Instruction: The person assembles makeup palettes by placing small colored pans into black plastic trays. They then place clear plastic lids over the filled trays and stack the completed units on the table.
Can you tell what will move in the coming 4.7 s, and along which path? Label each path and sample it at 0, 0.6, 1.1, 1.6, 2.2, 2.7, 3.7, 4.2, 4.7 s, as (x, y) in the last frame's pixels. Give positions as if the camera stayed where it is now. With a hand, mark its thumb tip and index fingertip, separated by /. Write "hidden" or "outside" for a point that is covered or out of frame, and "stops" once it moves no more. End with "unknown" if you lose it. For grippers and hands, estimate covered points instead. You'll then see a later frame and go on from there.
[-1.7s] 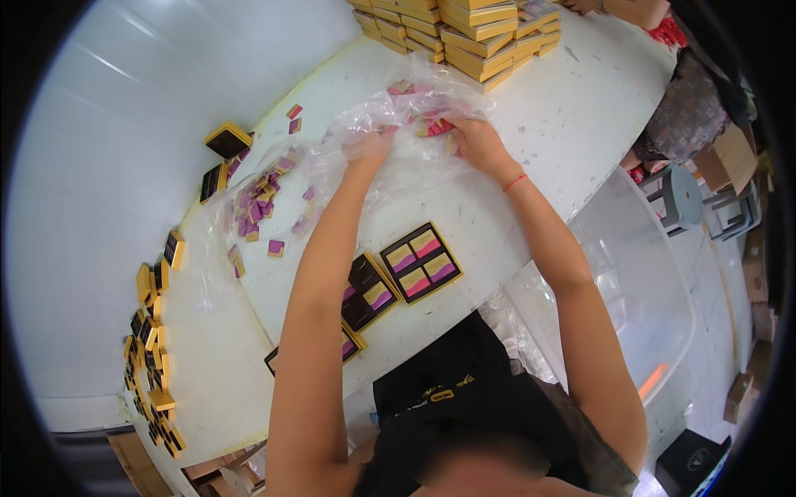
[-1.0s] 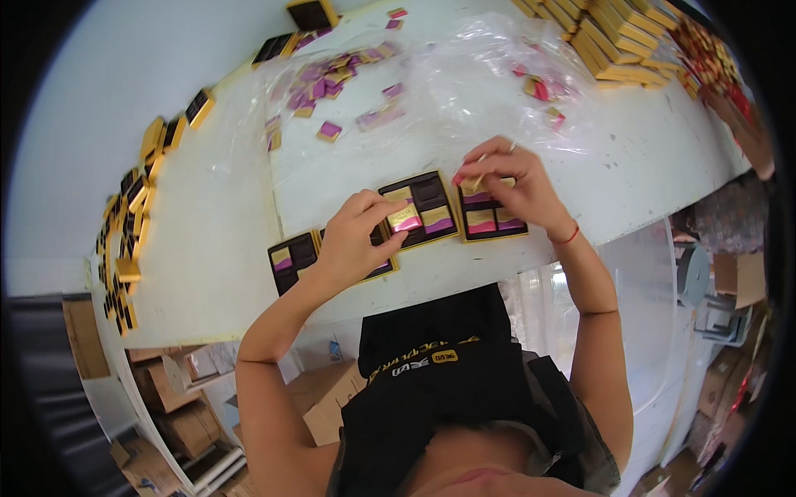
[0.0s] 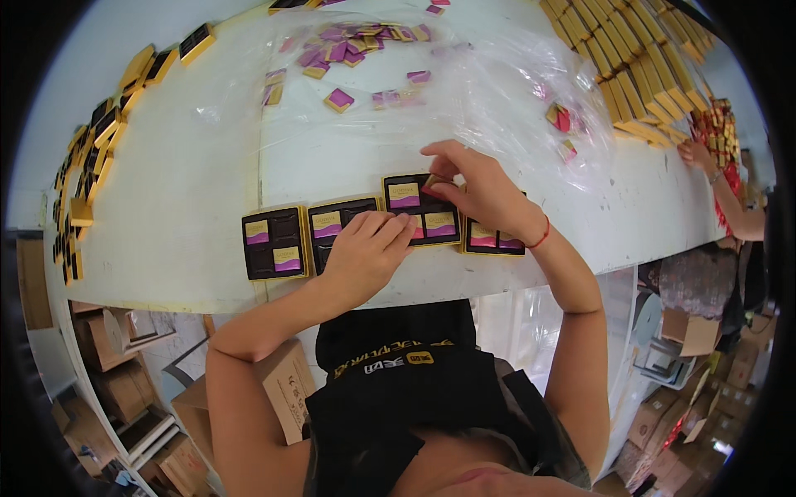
pink and gold square piece: hidden hidden (549, 115) (409, 208) (337, 244) (346, 257) (335, 261) stops
pink and gold square piece: hidden hidden (576, 119) (557, 138) (356, 214) (364, 220) stops
pink and gold square piece: hidden hidden hidden hidden hidden hidden (574, 116) (384, 251) (247, 257)
clear plastic bag with pink pieces: (535, 112) (535, 112) (535, 112) (535, 112) (535, 112) (535, 112) (535, 112) (535, 112) (551, 105)
left hand: (405, 251)/(416, 223) (438, 224)/(449, 203) (546, 119)/(545, 115) (400, 216)/(408, 197) (334, 250)/(336, 230) (355, 282)/(346, 249) (331, 279)/(334, 269) (365, 262)/(363, 247) (233, 264)/(232, 253)
right hand: (436, 189)/(426, 162) (509, 165)/(497, 149) (573, 121)/(568, 115) (554, 136)/(550, 128) (371, 206)/(369, 196) (379, 222)/(373, 214) (576, 124)/(573, 114) (496, 162)/(497, 155) (550, 91)/(561, 86)

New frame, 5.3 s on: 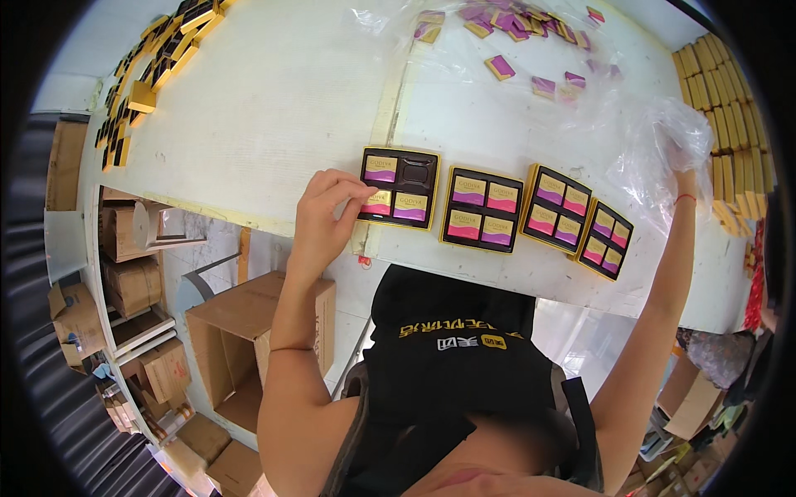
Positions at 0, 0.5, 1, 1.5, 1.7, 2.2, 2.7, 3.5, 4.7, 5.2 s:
pink and gold square piece: hidden (677, 230) (466, 225) (445, 216) (430, 190) (414, 162) (413, 174) stops
left hand: (363, 199)/(371, 187) (390, 232)/(387, 193) (458, 237)/(452, 211) (442, 246)/(443, 247) (389, 218)/(383, 199) (393, 211)/(373, 175) (421, 233)/(366, 164) (448, 275)/(451, 270) (496, 302)/(486, 294) (508, 326)/(508, 313)
right hand: (672, 143)/(675, 135) (667, 223)/(671, 217) (473, 244)/(481, 226) (456, 232)/(454, 200) (445, 200)/(438, 180) (424, 166)/(417, 149) (424, 183)/(419, 170) (552, 351)/(546, 348) (566, 287)/(549, 296) (589, 337)/(587, 327)

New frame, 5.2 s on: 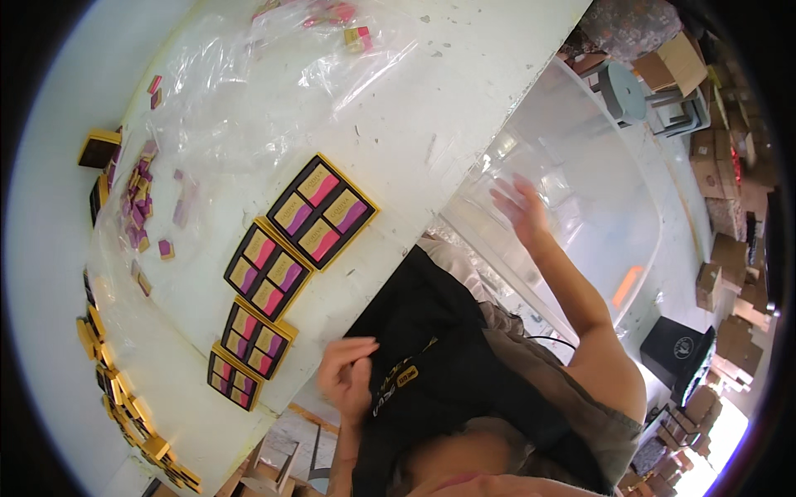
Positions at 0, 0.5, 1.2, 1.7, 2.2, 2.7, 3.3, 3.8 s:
yellow box with black four-slot tray: (322, 211) (322, 211) (322, 211) (330, 200) (340, 190) (334, 194) (338, 157) (338, 157)
clear plastic lid: (510, 193) (380, 312) (321, 208) (332, 198) (341, 187) (334, 193) (337, 156) (337, 156)
clear plastic lid: hidden (377, 325) (389, 350) (351, 376) (332, 381) (330, 382) (330, 358) (334, 345)
clear plastic lid: hidden (378, 327) (396, 350) (364, 376) (349, 380) (344, 379) (336, 357) (322, 370)
left hand: (371, 359)/(367, 344) (402, 336)/(345, 277) (385, 364)/(342, 299) (341, 387)/(336, 325) (321, 401)/(315, 329) (313, 398)/(312, 329) (275, 353)/(297, 305) (264, 368)/(285, 315)
right hand: (516, 185)/(509, 176) (398, 322)/(347, 266) (371, 233)/(277, 207) (376, 230)/(300, 202) (384, 226)/(315, 181) (376, 227)/(304, 188) (392, 314)/(289, 220) (383, 423)/(301, 272)

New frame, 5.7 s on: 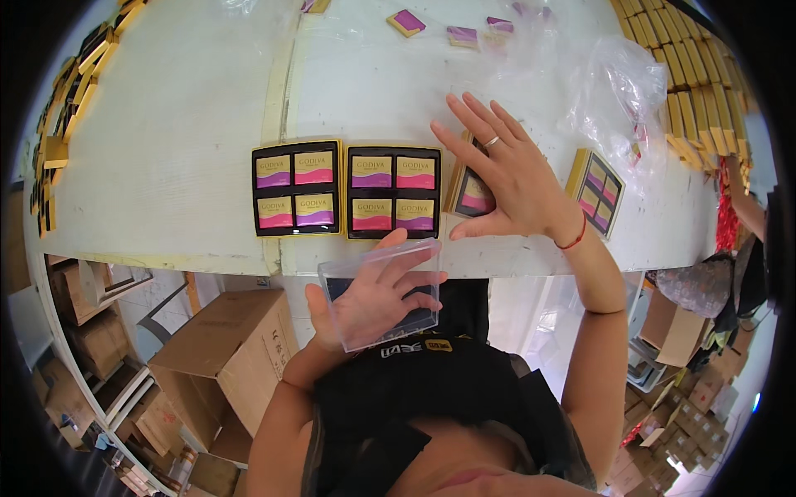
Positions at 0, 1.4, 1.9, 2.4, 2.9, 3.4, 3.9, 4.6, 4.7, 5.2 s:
yellow box with black four-slot tray: (596, 191) (596, 191) (596, 191) (598, 196) (582, 179) (551, 192) stops
yellow box with black four-slot tray: (479, 181) (504, 168) stops
yellow box with black four-slot tray: (393, 191) (405, 190) (396, 191) (514, 174) stops
yellow box with black four-slot tray: (297, 188) (297, 188) (297, 188) (297, 188) (297, 188) (297, 188) (297, 188) (297, 188) (297, 188) (296, 172)
pink and gold square piece: (372, 214) (388, 212) (372, 217) (474, 173) hidden hidden hidden hidden hidden hidden
pink and gold square piece: (415, 173) (426, 167) (409, 170) (525, 156) hidden hidden hidden hidden hidden hidden
pink and gold square piece: (275, 212) (275, 212) (275, 212) (275, 212) (275, 212) (275, 212) (275, 212) (275, 212) (275, 212) (287, 200)
pink and gold square piece: (313, 168) (313, 168) (313, 168) (313, 168) (313, 168) (313, 168) (313, 168) (313, 168) (313, 168) (305, 146)
clear plastic lid: (599, 191) (599, 191) (599, 191) (601, 197) (584, 178) (560, 194) stops
clear plastic lid: (481, 180) (523, 161) (523, 161) hidden hidden hidden hidden hidden hidden hidden
clear plastic lid: (382, 294) (406, 187) (391, 188) (502, 165) hidden hidden hidden hidden hidden hidden
clear plastic lid: hidden hidden hidden hidden hidden hidden (525, 325) (330, 217) (289, 190) (291, 172)
left hand: (289, 284)/(399, 228) (397, 246)/(367, 206) (361, 245)/(337, 213) (378, 241)/(369, 209) (477, 232)/(431, 148) (411, 197)/(402, 152) (420, 203)/(415, 152) (328, 263)/(291, 200) (267, 225)/(226, 181) (264, 195)/(243, 164)
right hand: (452, 233)/(441, 128) (431, 250)/(396, 160) (439, 231)/(413, 158) (580, 234)/(619, 174) (557, 240)/(623, 161) (561, 281)/(556, 281) (508, 300)/(536, 314) (405, 226)/(381, 181) (357, 189)/(348, 140) (323, 174)/(327, 126)

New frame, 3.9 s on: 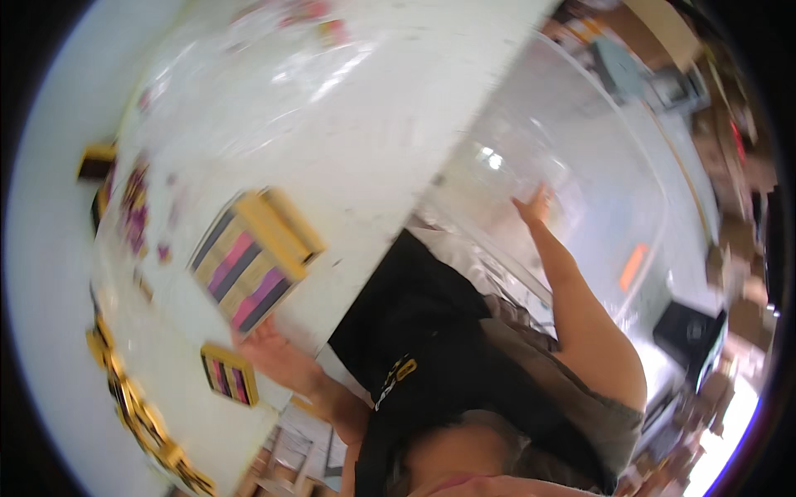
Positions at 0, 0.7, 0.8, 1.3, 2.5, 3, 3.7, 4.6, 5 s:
yellow box with black four-slot tray: (229, 374) (229, 374) (229, 374) (230, 367) (259, 239) (460, 9) hidden hidden hidden
pink and gold square piece: (236, 391) (236, 391) (236, 391) (245, 375) (263, 271) hidden hidden hidden hidden
pink and gold square piece: (212, 365) (212, 365) (212, 365) (220, 348) (255, 199) hidden hidden hidden hidden
clear plastic lid: (547, 199) (238, 385) (223, 386) (228, 367) (256, 237) (461, 4) hidden hidden hidden
left hand: (243, 346)/(232, 308) (258, 404)/(230, 388) (236, 405)/(213, 400) (235, 385)/(220, 378) (216, 270)/(252, 219) outside/(456, 8) outside (215, 415)/(208, 411) (188, 411)/(182, 412)
right hand: (511, 200)/(545, 180) (247, 366)/(228, 352) (227, 367)/(206, 350) (232, 357)/(207, 339) (301, 240)/(296, 165) (525, 14)/(490, 20) unknown

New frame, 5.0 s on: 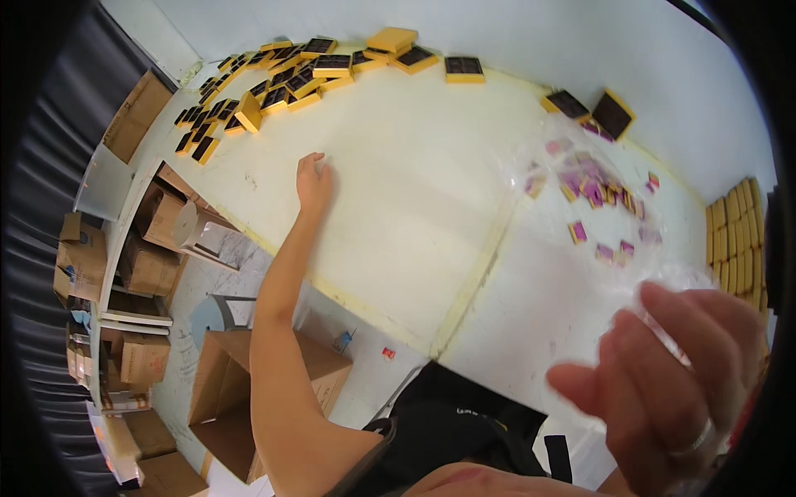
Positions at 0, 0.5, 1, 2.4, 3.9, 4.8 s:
yellow box with black four-slot tray: (464, 70) (464, 70) (461, 66) (632, 378) (667, 374) (667, 374)
yellow box with black four-slot tray: (415, 58) (415, 58) (414, 61) (567, 367) (588, 348) (577, 346)
yellow box with black four-slot tray: (332, 66) (332, 66) (327, 63) (506, 288) (481, 299) (473, 287)
yellow box with black four-slot tray: (333, 81) (333, 81) (333, 78) (533, 318) (539, 325) (539, 325)
yellow box with black four-slot tray: (303, 82) (303, 82) (299, 82) (465, 283) (432, 271) (432, 271)
left hand: (325, 167)/(320, 156) (328, 88)/(303, 70) (335, 91)/(321, 82) (499, 341)/(503, 331) (504, 353)/(519, 319) (567, 242)/(566, 224)
right hand: (572, 377)/(598, 347) (422, 92)/(427, 62) (405, 87)/(416, 63) (555, 402)/(570, 383) (587, 385)/(595, 365) (608, 252)/(610, 239)

